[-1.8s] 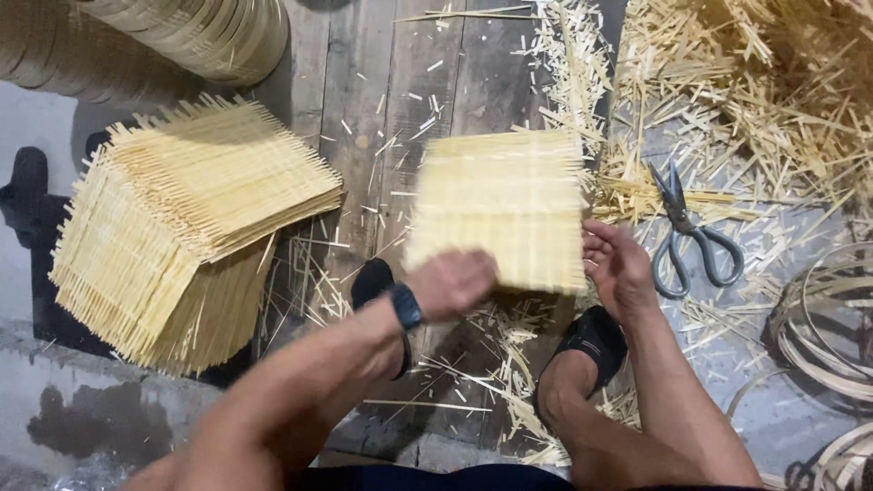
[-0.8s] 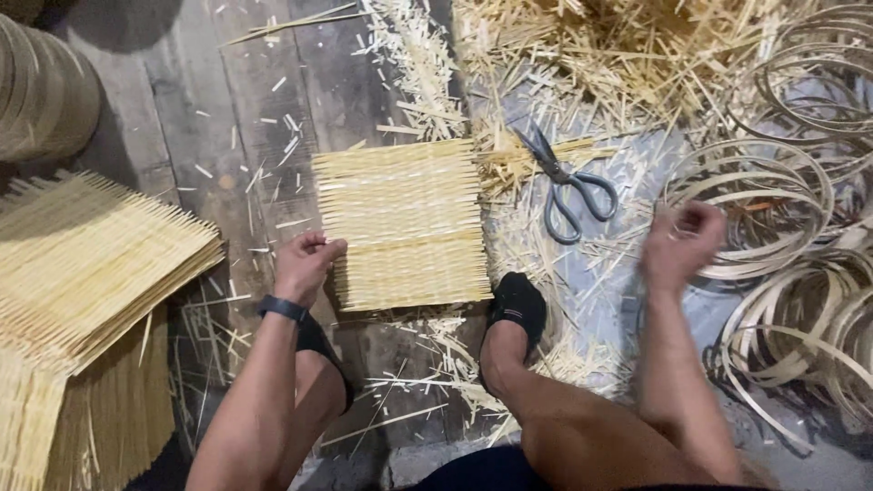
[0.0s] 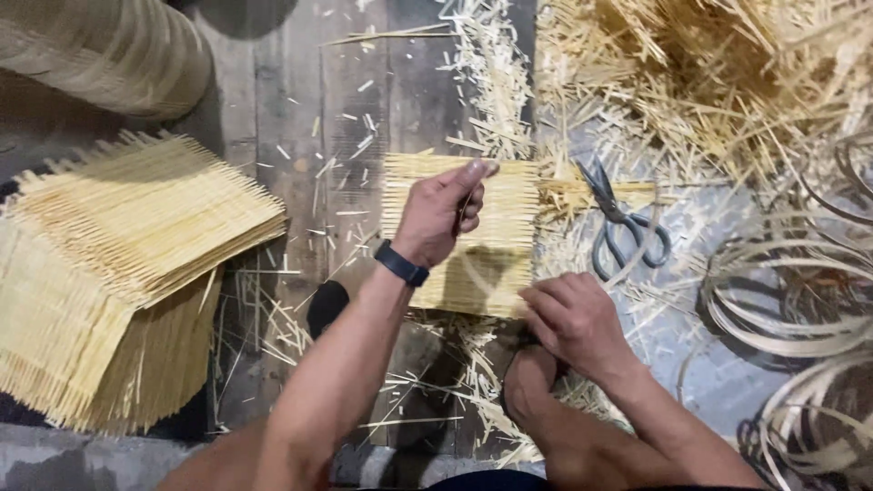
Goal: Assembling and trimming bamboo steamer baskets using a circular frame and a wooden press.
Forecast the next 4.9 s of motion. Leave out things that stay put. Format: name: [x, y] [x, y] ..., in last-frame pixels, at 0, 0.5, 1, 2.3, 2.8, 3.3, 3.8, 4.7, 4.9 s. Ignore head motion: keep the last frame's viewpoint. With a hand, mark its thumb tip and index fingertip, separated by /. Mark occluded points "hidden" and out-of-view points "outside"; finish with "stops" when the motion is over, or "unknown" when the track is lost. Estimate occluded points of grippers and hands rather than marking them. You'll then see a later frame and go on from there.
bamboo hoop: [562, 232] [514, 321] [510, 260] [480, 214] [474, 230] [480, 231] [483, 231] [483, 227] [476, 234]
left hand: [474, 167]/[495, 171] [482, 185]/[501, 253] [426, 190]/[450, 212] [412, 207]/[410, 201] [414, 228]/[408, 224] [420, 228]/[411, 223] [426, 226]/[419, 232] [423, 227]/[412, 223] [416, 233]/[409, 231]
right hand: [529, 300]/[530, 286] [490, 257]/[497, 242] [570, 207]/[563, 197] [557, 210]/[561, 199] [535, 228]/[543, 218] [540, 232]/[546, 226] [545, 233]/[551, 238] [545, 229]/[551, 227] [540, 234]/[544, 229]

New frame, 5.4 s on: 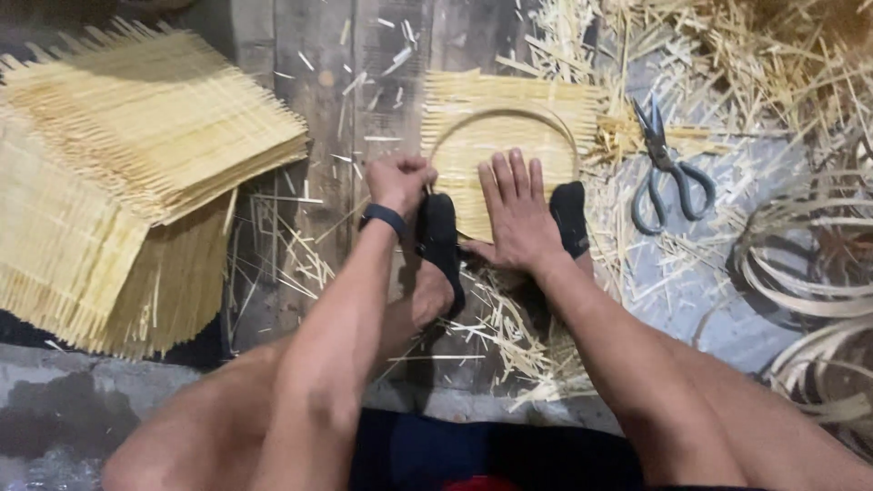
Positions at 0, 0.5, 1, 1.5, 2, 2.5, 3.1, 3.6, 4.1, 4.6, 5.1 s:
woven bamboo mat: [507, 153] [517, 147] [504, 156] [493, 177] [527, 164] [510, 167] [504, 174] [508, 196] [508, 187] [521, 183] [521, 184]
round wooden press: hidden hidden hidden hidden [527, 155] [507, 165] [507, 172] [510, 191] [507, 186] [520, 174] [521, 178]
large metal scissors: [663, 164] [663, 164] [663, 164] [663, 164] [663, 164] [641, 182] [590, 185] [618, 188] [609, 171] [591, 206] [585, 168]
left hand: [432, 173]/[423, 166] [485, 110]/[479, 91] [497, 94]/[501, 95] [484, 101]/[469, 120] [500, 191]/[510, 186] [538, 185]/[497, 114] [523, 215]/[530, 132] [522, 224]/[516, 146] [492, 232]/[533, 150] [547, 196]/[491, 143] [544, 204]/[495, 145]
right hand: [462, 243]/[488, 161] [466, 238]/[482, 171] [518, 119]/[524, 102] [537, 99]/[533, 118] [708, 227]/[710, 223] [626, 224]/[651, 206] [570, 205]/[581, 204] [591, 216]/[600, 233] [578, 211]/[591, 232] [581, 231]/[608, 220] [587, 198]/[621, 189]

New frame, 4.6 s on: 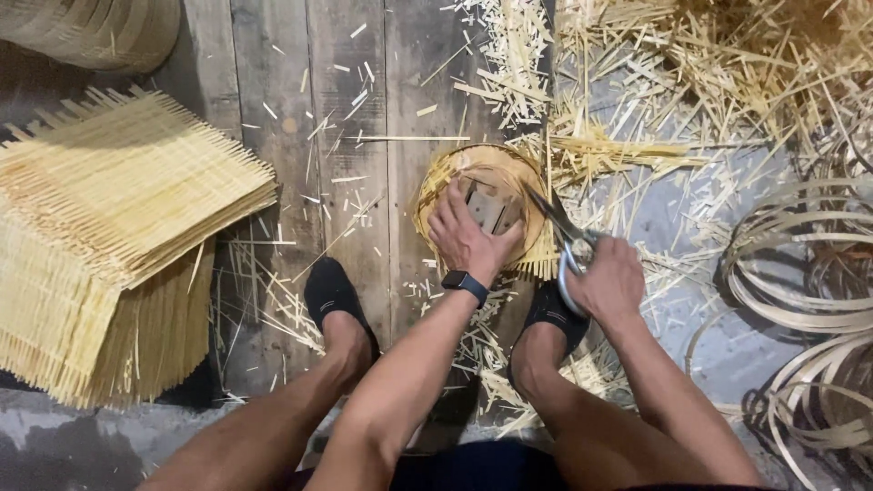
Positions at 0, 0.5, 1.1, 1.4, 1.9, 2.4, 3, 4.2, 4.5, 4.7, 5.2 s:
woven bamboo mat: [487, 214] [488, 215] [485, 222] [479, 221] [479, 216] [483, 229] [481, 220] [493, 219] [488, 220] [487, 224] [496, 236]
bamboo hoop: [484, 209] [487, 211] [485, 217] [480, 221] [482, 216] [487, 229] [483, 220] [493, 219] [488, 220] [487, 224] [496, 236]
round wooden press: [486, 206] [488, 209] [487, 215] [482, 220] [483, 215] [488, 229] [485, 218] [493, 219] [488, 220] [487, 224] [496, 238]
large metal scissors: [566, 232] [560, 193] [582, 196] [566, 195] [575, 191] [560, 194] [564, 190] [562, 184] [568, 188] [570, 194] [665, 173]
left hand: [517, 225]/[452, 179] [515, 232]/[458, 180] [491, 255]/[484, 175] [490, 265]/[482, 164] [490, 245]/[467, 165] [479, 265]/[515, 192] [501, 256]/[464, 176] [506, 272]/[516, 192] [481, 273]/[521, 204] [472, 244]/[520, 215] [485, 189]/[457, 172]
right hand: [563, 256]/[596, 241] [570, 221]/[607, 209] [595, 221]/[615, 216] [584, 206]/[602, 207] [594, 215]/[610, 207] [570, 215]/[609, 207] [560, 210]/[608, 206] [574, 204]/[609, 195] [575, 209]/[616, 199] [591, 207]/[604, 198] [621, 216]/[663, 199]

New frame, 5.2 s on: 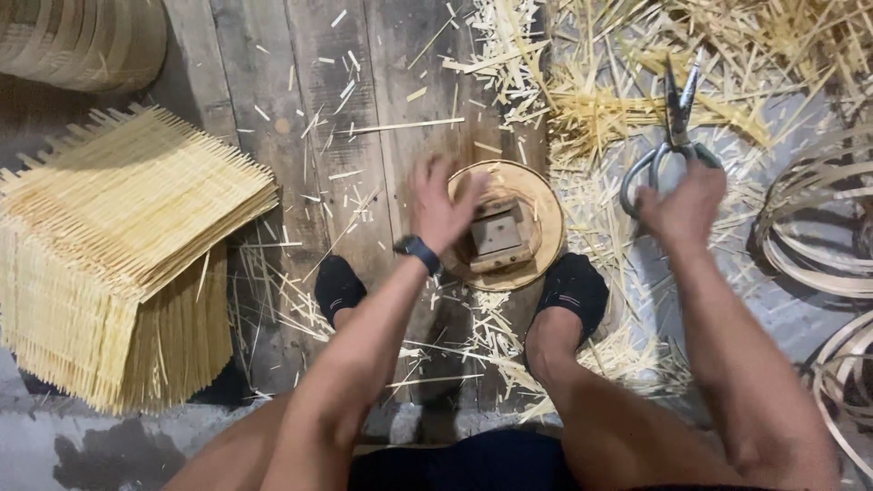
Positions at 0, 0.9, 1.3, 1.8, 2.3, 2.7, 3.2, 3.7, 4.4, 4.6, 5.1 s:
woven bamboo mat: [501, 225] [495, 237] [501, 212] [507, 193] [505, 205] [491, 209] [423, 114] hidden hidden hidden hidden
woven bamboo mat: [139, 191] [139, 191] [139, 191] [139, 191] [139, 191] [139, 191] [139, 191] [139, 191] [122, 189] [338, 174] [474, 210]
bamboo hoop: [501, 225] [495, 237] [501, 212] [507, 193] [505, 205] [491, 209] [423, 114] hidden hidden hidden hidden
round wooden press: [501, 228] [495, 240] [500, 209] [509, 195] [512, 219] [497, 219] [565, 213] [506, 209] [476, 209] [484, 215] hidden
left hand: [485, 178]/[456, 162] [439, 221]/[436, 215] [437, 210]/[435, 210] [466, 240]/[470, 229] [467, 205]/[474, 181] [432, 195]/[444, 222] [420, 190]/[419, 180] [460, 208]/[466, 204] [207, 158]/[214, 177] [397, 217]/[403, 207] [411, 204]/[384, 193]
right hand: [637, 192]/[683, 170] [548, 246]/[547, 245] [566, 224]/[558, 222] [561, 219]/[562, 234] [505, 236]/[570, 190] [496, 240]/[558, 193] [607, 226]/[613, 190] [595, 208]/[542, 209] [538, 227]/[529, 227] [579, 194]/[578, 192] [562, 211]/[573, 212]

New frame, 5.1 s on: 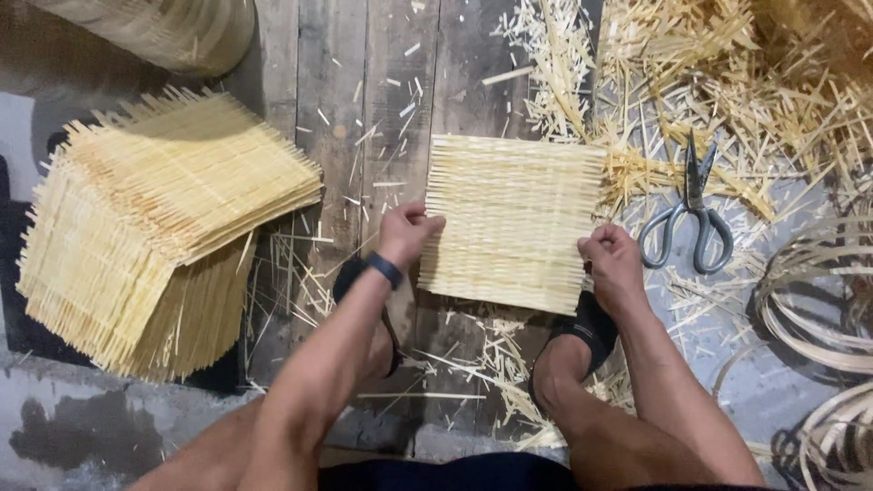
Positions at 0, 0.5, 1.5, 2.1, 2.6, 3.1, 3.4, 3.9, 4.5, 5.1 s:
bamboo hoop: hidden hidden outside outside [725, 219] [581, 227] [566, 240] [566, 277] [549, 216] [527, 220]
left hand: [437, 214]/[411, 200] [450, 222]/[434, 206] [492, 287]/[520, 250] [493, 282]/[509, 238] [635, 282]/[644, 233] [485, 184]/[503, 196] [477, 180]/[467, 210] [510, 190]/[506, 218] [445, 179]/[471, 163] [461, 210]/[457, 204]
right hand: [576, 242]/[585, 244] [575, 242]/[582, 235] [850, 280]/[862, 290] outside [691, 256]/[685, 258] [709, 197]/[654, 207] [673, 201]/[647, 229] [666, 226]/[624, 242] [650, 237]/[646, 215] [593, 222]/[603, 213]

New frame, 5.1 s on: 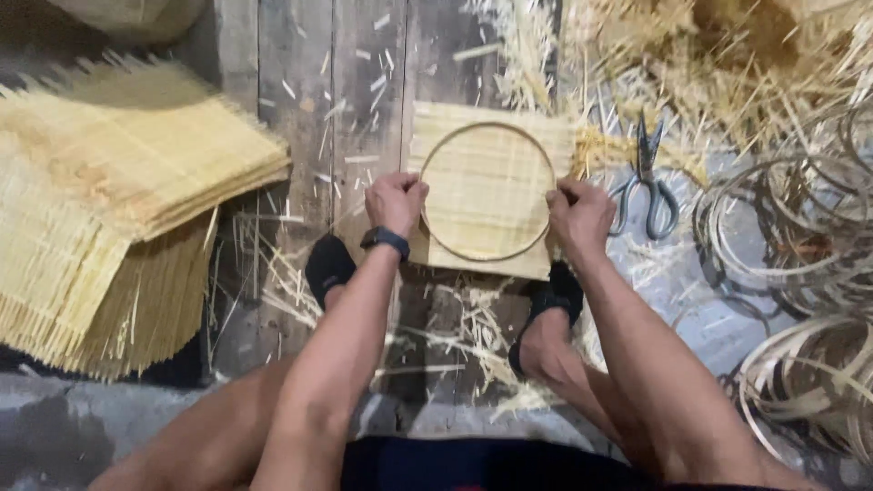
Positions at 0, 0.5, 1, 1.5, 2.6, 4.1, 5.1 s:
woven bamboo mat: [491, 190] [491, 190] [491, 190] [491, 190] [487, 200] [479, 170] [490, 196]
bamboo hoop: [488, 191] [482, 199] [485, 206] [482, 202] [484, 203] [468, 175] [481, 197]
round wooden press: hidden hidden hidden hidden hidden [470, 175] [481, 197]
large metal scissors: [644, 176] [644, 176] [644, 176] [644, 176] [644, 176] [621, 191] [558, 188]
left hand: [422, 185]/[417, 180] [420, 195]/[412, 184] [422, 202]/[414, 195] [419, 197]/[413, 189] [490, 128]/[488, 131] [492, 199]/[431, 143] [484, 241]/[493, 160]
right hand: [550, 189]/[558, 180] [547, 198]/[553, 190] [552, 198]/[559, 192] [548, 196]/[554, 192] [511, 136]/[506, 135] [596, 231]/[598, 226] [566, 214]/[586, 201]

